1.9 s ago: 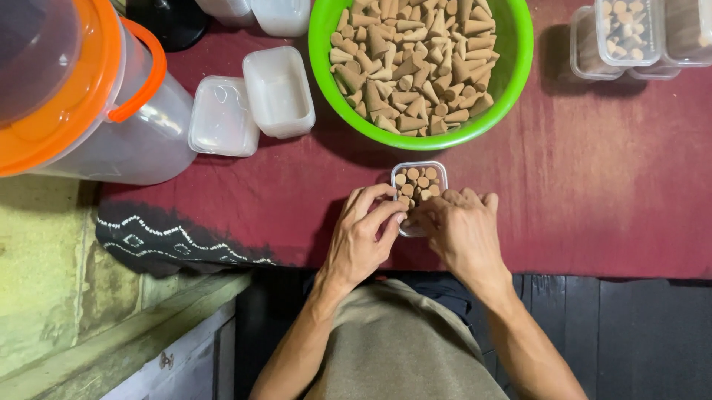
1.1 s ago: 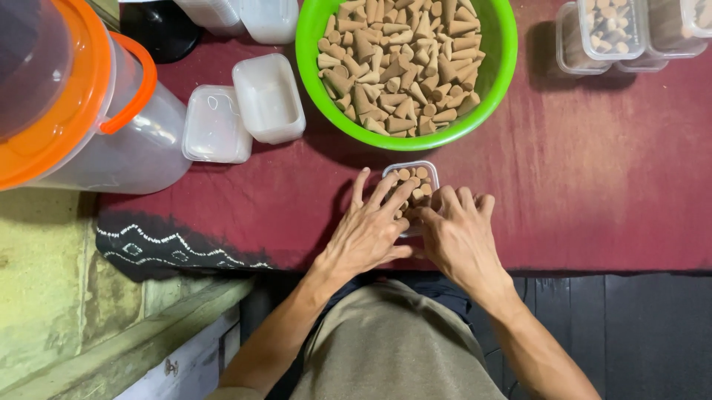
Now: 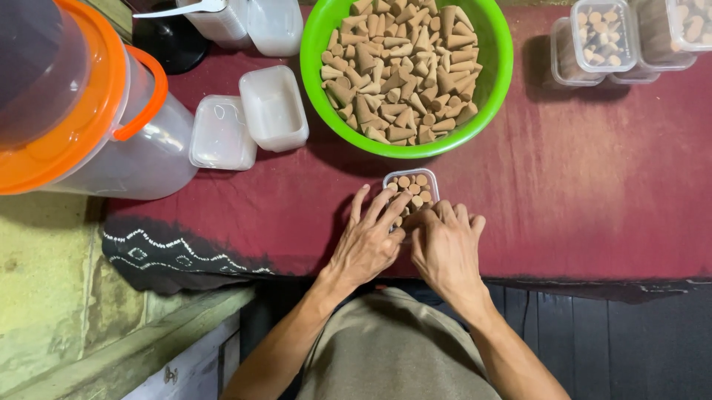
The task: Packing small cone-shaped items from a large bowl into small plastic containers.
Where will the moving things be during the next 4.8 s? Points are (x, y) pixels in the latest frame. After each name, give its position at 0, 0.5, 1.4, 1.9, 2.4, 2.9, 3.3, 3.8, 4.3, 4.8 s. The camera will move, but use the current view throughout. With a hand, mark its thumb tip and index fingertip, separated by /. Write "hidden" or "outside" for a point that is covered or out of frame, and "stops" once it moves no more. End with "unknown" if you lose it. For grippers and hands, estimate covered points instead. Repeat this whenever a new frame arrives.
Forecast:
left hand: (398, 232)/(395, 233) (404, 232)/(397, 226) (407, 233)/(399, 227) (406, 231)/(399, 219) (406, 233)/(404, 217) (397, 220)/(392, 213) (404, 227)/(399, 218) (402, 227)/(404, 216) (406, 217)/(413, 210) (411, 216)/(417, 210)
right hand: (418, 233)/(421, 230) (418, 238)/(406, 236) (425, 240)/(406, 223) (421, 233)/(405, 217) (427, 229)/(420, 220) (435, 231)/(435, 234) (419, 234)/(429, 233) (421, 234)/(422, 227) stops

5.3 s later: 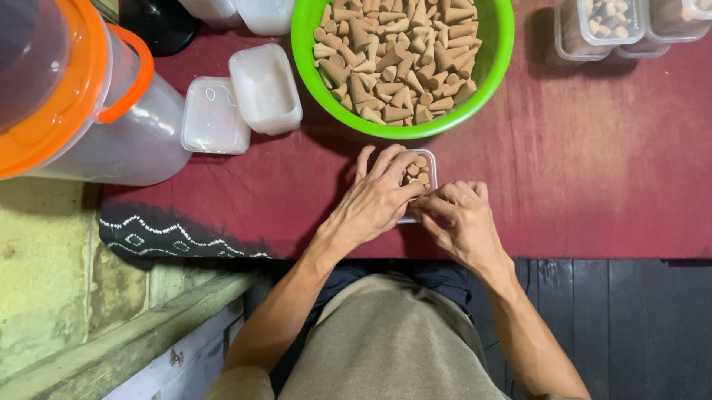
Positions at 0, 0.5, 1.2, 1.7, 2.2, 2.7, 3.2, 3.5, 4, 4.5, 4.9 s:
left hand: (409, 200)/(418, 192) (399, 204)/(412, 190) (403, 205)/(413, 194) (406, 207)/(402, 199) (401, 210)/(398, 201) (404, 209)/(397, 203) (401, 207)/(396, 205) (397, 207)/(400, 202) (382, 193)/(387, 188) (374, 193)/(397, 200) (375, 193)/(396, 201)
right hand: (419, 216)/(419, 207) (419, 215)/(421, 209) (417, 210)/(419, 206) (416, 207)/(414, 201) (417, 211)/(415, 201) (415, 209)/(415, 201) (415, 210)/(413, 200) (416, 210)/(414, 200) (414, 211)/(415, 205) (386, 225)/(401, 216) (386, 223)/(396, 214)

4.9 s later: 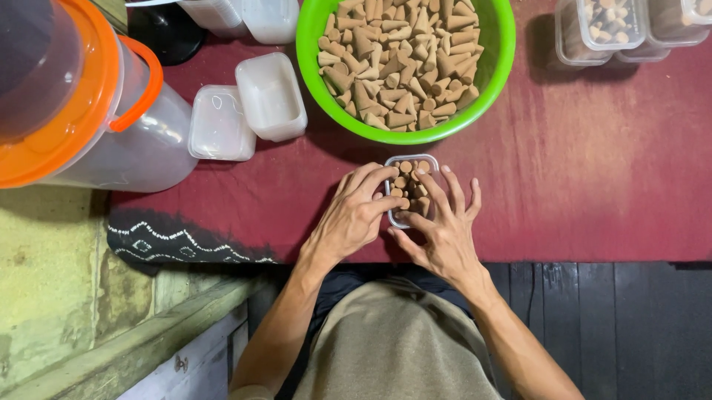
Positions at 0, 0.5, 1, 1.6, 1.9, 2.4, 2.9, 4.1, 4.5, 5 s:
left hand: (379, 198)/(399, 205) (387, 210)/(409, 213) (421, 250)/(419, 220) (421, 252)/(416, 221) (421, 253)/(418, 221) (421, 252)/(421, 218) (425, 259)/(423, 220) (421, 251)/(423, 211) (422, 253)/(423, 213) (396, 220)/(384, 186)
right hand: (390, 228)/(400, 219) (443, 211)/(441, 201) (443, 217)/(436, 214) (440, 217)/(436, 215) (439, 218)/(438, 215) (441, 221)/(435, 216) (440, 217)/(434, 215) (440, 217)/(438, 218) (443, 216)/(438, 214) (459, 196)/(448, 180)

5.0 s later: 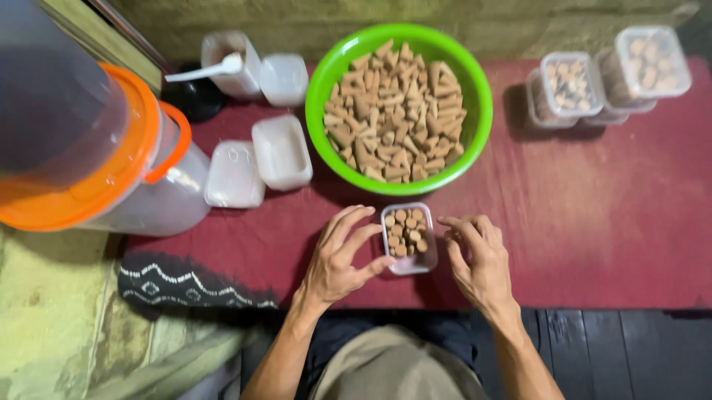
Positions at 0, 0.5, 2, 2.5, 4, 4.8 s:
brown incense cone: hidden hidden hidden hidden (419, 136) (435, 190)
left hand: (393, 260)/(382, 228) (378, 111)/(362, 98) (346, 107)/(359, 87) (356, 107)/(359, 101) (365, 117)/(372, 107) (397, 208)/(397, 198)
right hand: (452, 238)/(441, 224) (417, 125)/(414, 113) (388, 109)/(371, 106) (379, 106)/(371, 96) (414, 147)/(418, 128) (432, 194)/(443, 174)

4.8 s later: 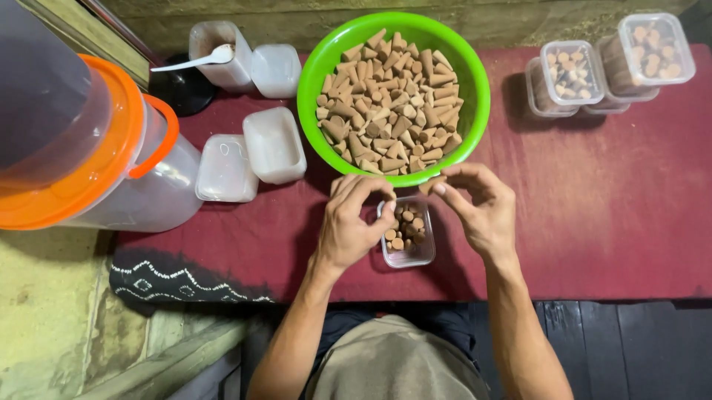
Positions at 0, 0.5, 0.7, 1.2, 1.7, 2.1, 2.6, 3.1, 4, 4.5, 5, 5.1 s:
brown incense cone: (432, 184) (435, 237) (430, 241) (430, 242) (432, 243) (429, 248) (415, 252) (408, 251) (403, 253) (403, 252) (407, 250) (409, 251)
light tan incense cone: (388, 202) (391, 251) (390, 253) (390, 250) (384, 251) (401, 258) (396, 257) (396, 256) stops
left hand: (393, 204)/(393, 193) (389, 254)/(388, 236) (390, 252)/(390, 238) (390, 251)/(389, 236) (385, 249)/(390, 237) (389, 257)/(398, 249) (394, 254)/(394, 246) (397, 256)/(401, 254) (400, 265)/(391, 256) stops
right hand: (429, 189)/(441, 168) (430, 241)/(439, 222) (434, 243)/(441, 228) (432, 243)/(439, 229) (434, 243)/(442, 228) (429, 250)/(438, 235) (415, 253)/(420, 242) (415, 253)/(415, 248) (409, 255)/(408, 250) (411, 255)/(408, 249) (416, 252)/(415, 248) (417, 252)/(415, 248)

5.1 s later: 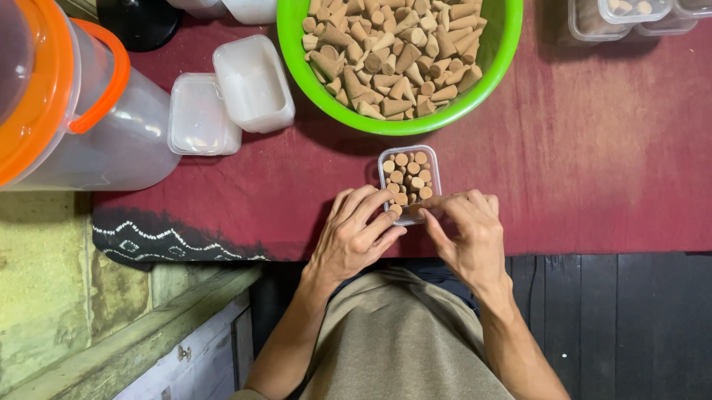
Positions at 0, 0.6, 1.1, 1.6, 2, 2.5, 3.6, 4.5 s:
left hand: (405, 223)/(396, 216) (403, 222)/(395, 215) (401, 222)/(394, 216) (411, 242)/(395, 219) (363, 80)/(360, 69) (370, 60)/(372, 60) (323, 46)/(334, 10) (344, 16)/(338, 12)
right hand: (424, 212)/(422, 207) (412, 211)/(413, 208) (412, 213)/(407, 209) (429, 206)/(425, 198) (418, 94)/(414, 85) (409, 79)/(400, 57) (373, 11)/outside (430, 62)/(425, 36)

